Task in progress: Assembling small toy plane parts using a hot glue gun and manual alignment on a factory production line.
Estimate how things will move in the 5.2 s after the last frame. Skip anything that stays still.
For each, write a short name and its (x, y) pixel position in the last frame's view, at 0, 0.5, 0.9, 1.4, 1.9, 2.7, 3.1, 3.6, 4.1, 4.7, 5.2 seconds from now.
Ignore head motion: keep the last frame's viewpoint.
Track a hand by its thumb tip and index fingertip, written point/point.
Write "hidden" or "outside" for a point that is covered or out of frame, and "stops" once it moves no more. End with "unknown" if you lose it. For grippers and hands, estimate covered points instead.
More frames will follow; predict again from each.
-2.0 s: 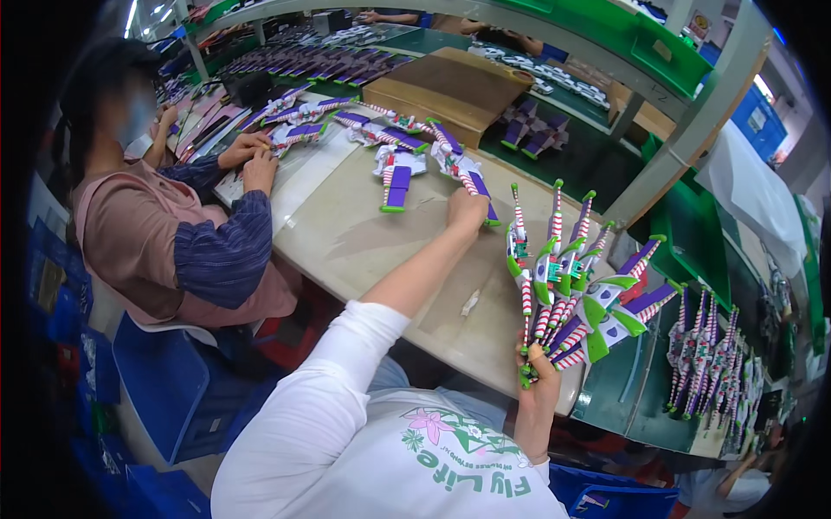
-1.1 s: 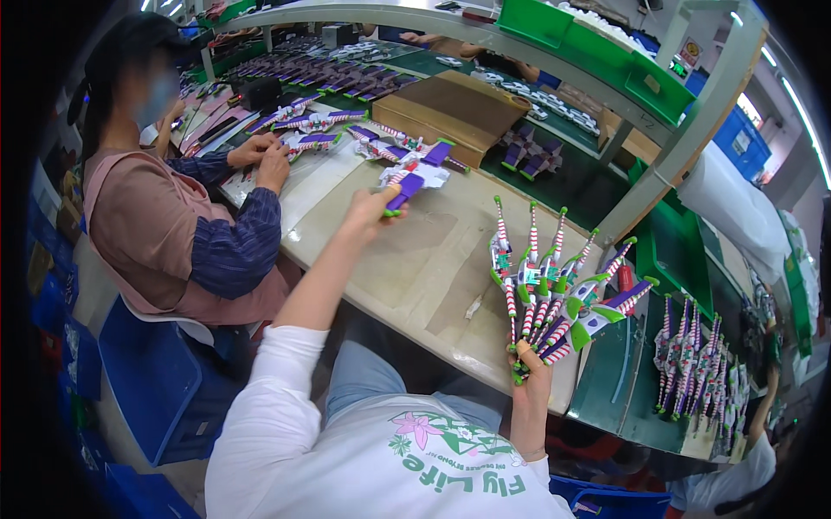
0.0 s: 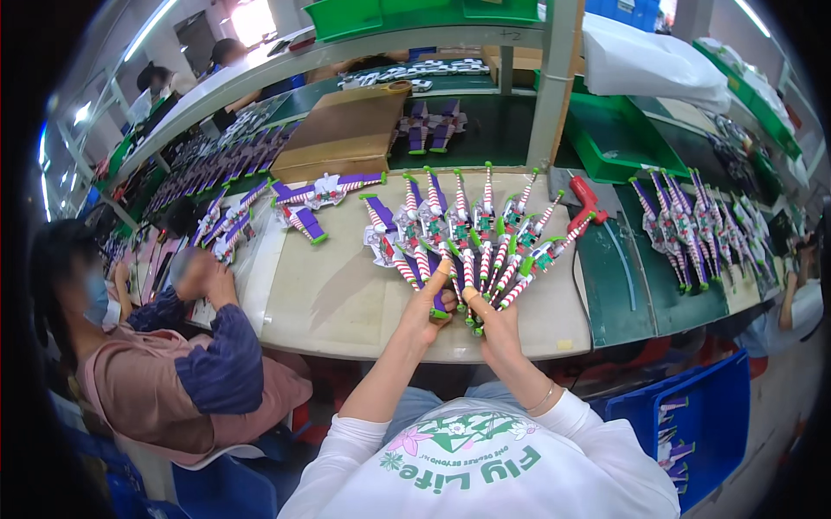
fanned bunch of purple and white toy wings: (500, 240) (446, 232) (451, 234) (454, 232) (453, 223) (452, 228) (444, 231) stops
red hot glue gun: (586, 204) (586, 204) (586, 204) (586, 204) (586, 204) (592, 200) (580, 223) (555, 237) (553, 232) (569, 218) (570, 218)
left hand: (445, 262)/(447, 280) (454, 264)/(456, 266) (464, 274)/(465, 271) (466, 274)/(473, 270) (457, 277)/(464, 277) (464, 283)/(469, 283) (466, 281)/(473, 281) stops
right hand: (467, 295)/(473, 276) (466, 270)/(472, 261) (496, 257)/(501, 268) (488, 264)/(485, 279) (483, 269)/(472, 288) (590, 198)/(576, 207) (572, 261)/(566, 249) (555, 269)/(557, 265) (555, 266)/(558, 259) (567, 249)/(567, 245) (566, 249)/(570, 238)

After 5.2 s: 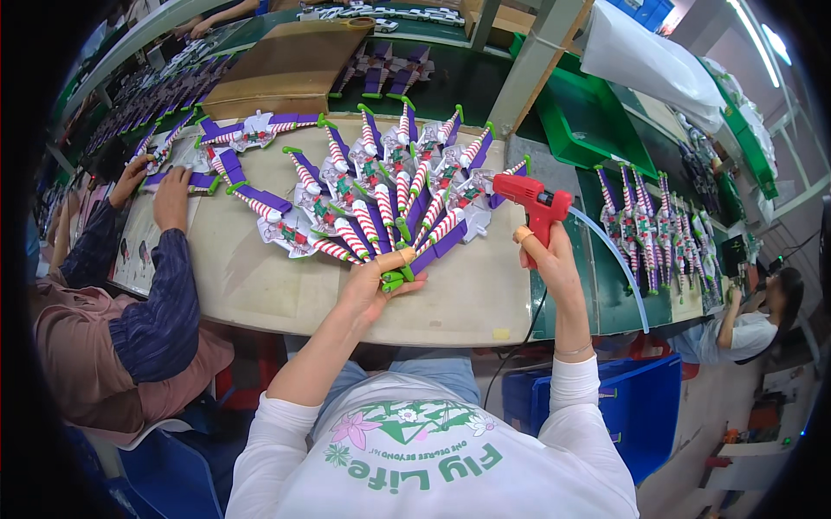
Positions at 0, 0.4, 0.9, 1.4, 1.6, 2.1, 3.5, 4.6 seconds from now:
red hot glue gun: (536, 202) (519, 206) (500, 184) (500, 174) (510, 159) (508, 158) (475, 148) (478, 128)
right hand: (520, 231)/(525, 218) (514, 235)/(529, 209) (494, 216)/(499, 193) (492, 207)/(499, 187) (498, 189)/(503, 172) (497, 187)/(502, 171) (470, 183)/(476, 158) (467, 158)/(476, 141)

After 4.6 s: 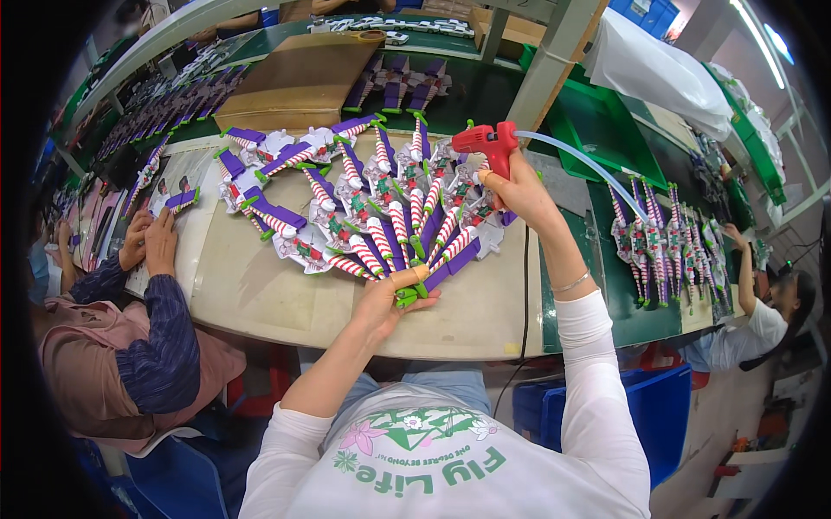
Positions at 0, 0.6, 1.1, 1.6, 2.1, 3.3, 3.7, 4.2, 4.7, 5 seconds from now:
fanned bunch of purple and white toy wings: (392, 210) (384, 216) (384, 216) (385, 215) (386, 215) (384, 216) stops
red hot glue gun: (491, 145) (454, 168) (454, 152) (445, 142) (444, 138) (421, 152) (419, 153) (417, 160) (406, 193) (399, 174)
right hand: (480, 174)/(488, 157) (455, 201)/(461, 177) (450, 187)/(459, 162) (440, 173)/(451, 155) (439, 172)/(455, 151) (415, 185)/(430, 170) (414, 185)/(424, 168) (419, 198)/(428, 171) (418, 231)/(432, 217) (404, 210)/(416, 196)

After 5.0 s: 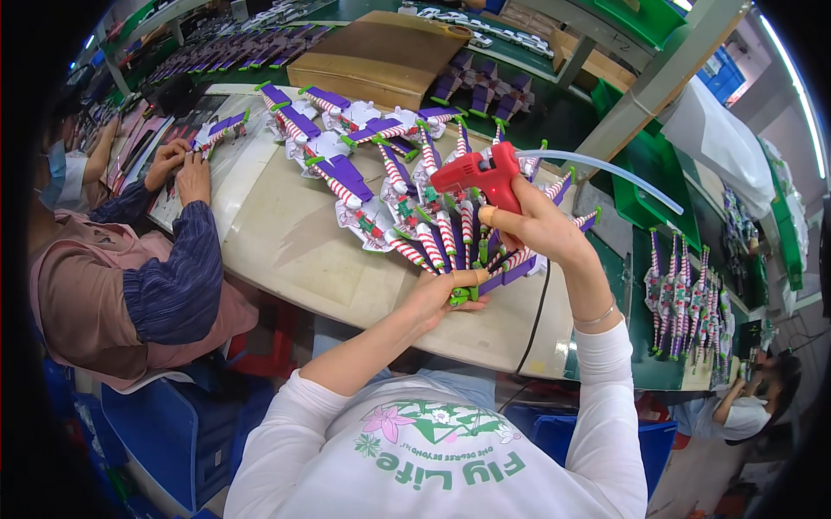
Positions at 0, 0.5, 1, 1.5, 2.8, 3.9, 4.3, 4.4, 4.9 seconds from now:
red hot glue gun: (484, 176) (477, 166) (468, 167) (464, 206) (437, 175) (421, 215) (389, 199) (387, 199) (376, 194)
right hand: (482, 212)/(493, 202) (470, 199)/(480, 191) (469, 199)/(480, 169) (477, 245)/(491, 237) (436, 210)/(450, 190) (434, 256)/(451, 242) (397, 235)/(417, 224) (394, 235)/(413, 224) (378, 233)/(397, 223)

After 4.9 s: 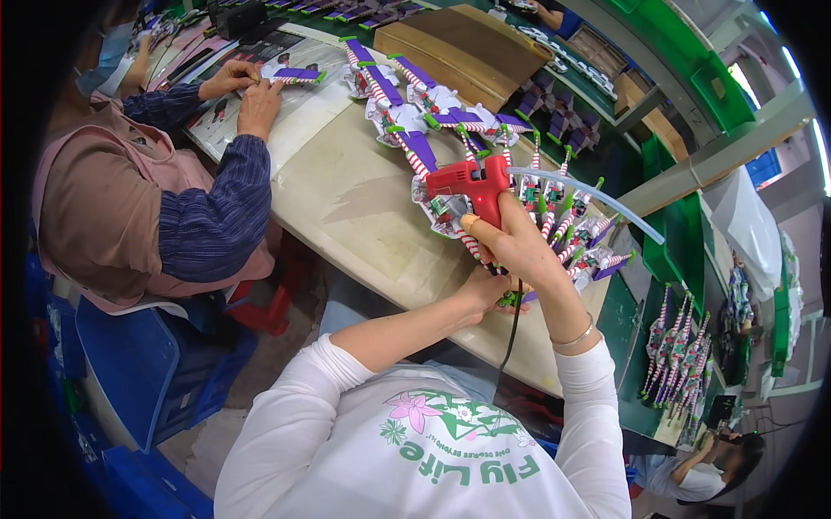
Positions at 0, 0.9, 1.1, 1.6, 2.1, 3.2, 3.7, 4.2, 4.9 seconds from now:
fanned bunch of purple and white toy wings: (513, 221) (512, 207) (516, 207) (513, 214) (523, 216) (651, 329) (719, 392) (705, 375) (695, 369)
red hot glue gun: (474, 183) (629, 276) (622, 276) (632, 285) stops
left hand: (524, 279)/(525, 276) (507, 265)/(508, 264) (511, 271)/(512, 272) (530, 284)/(531, 281) (525, 284)/(530, 281) (616, 402)/(620, 389) (691, 434)/(690, 432) (691, 408)/(688, 408) (695, 422)/(681, 424)
right hand: (463, 220)/(478, 215) (635, 290)/(608, 280) (618, 284)/(608, 283) (565, 275)/(550, 279) (531, 261)/(549, 251) (638, 396)/(653, 383) (697, 429)/(702, 422) (697, 407)/(697, 402) (697, 407)/(702, 418)

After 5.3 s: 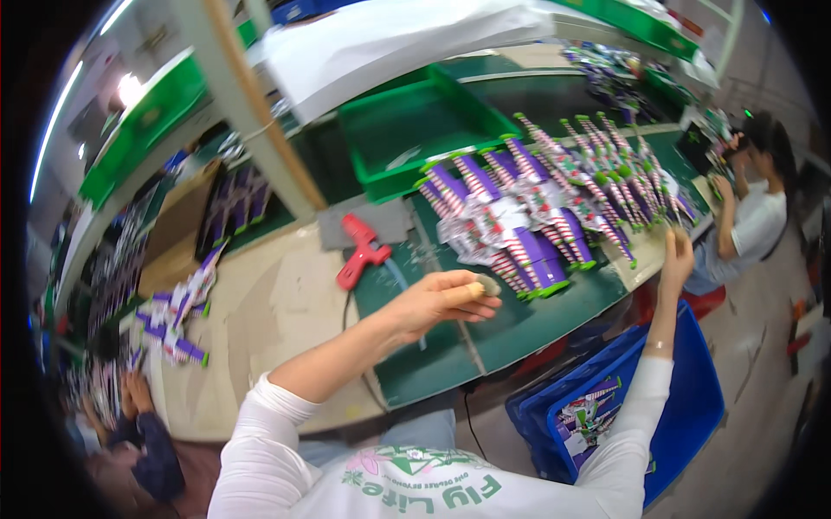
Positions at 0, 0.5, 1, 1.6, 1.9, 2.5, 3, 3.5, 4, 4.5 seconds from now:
small bunch of purple and white toy wings: (166, 337) (166, 337) (166, 337) (167, 338) (160, 340) (141, 335) (135, 331) (137, 351) (194, 317) (203, 321)
purple and white toy wing pair: (195, 288) (195, 288) (195, 288) (195, 291) (186, 294) (162, 301) (145, 326) (144, 314) (193, 315) hidden
left hand: (480, 286)/(494, 291) (290, 352)/(297, 352) (200, 339)/(204, 343) (208, 333)/(203, 337) (196, 335)/(193, 342) (180, 336)/(177, 336) (181, 335)/(178, 331) (173, 347)/(174, 343) (210, 330)/(228, 319) (226, 332)/(240, 330)
right hand: (670, 234)/(673, 230) (610, 291)/(612, 284) (305, 306)/(298, 284) (245, 248)/(223, 244) (239, 274)/(230, 251) (201, 307)/(209, 278) (180, 312)/(188, 307) (190, 328)/(192, 316) (224, 341)/(231, 327) (234, 323)/(262, 330)

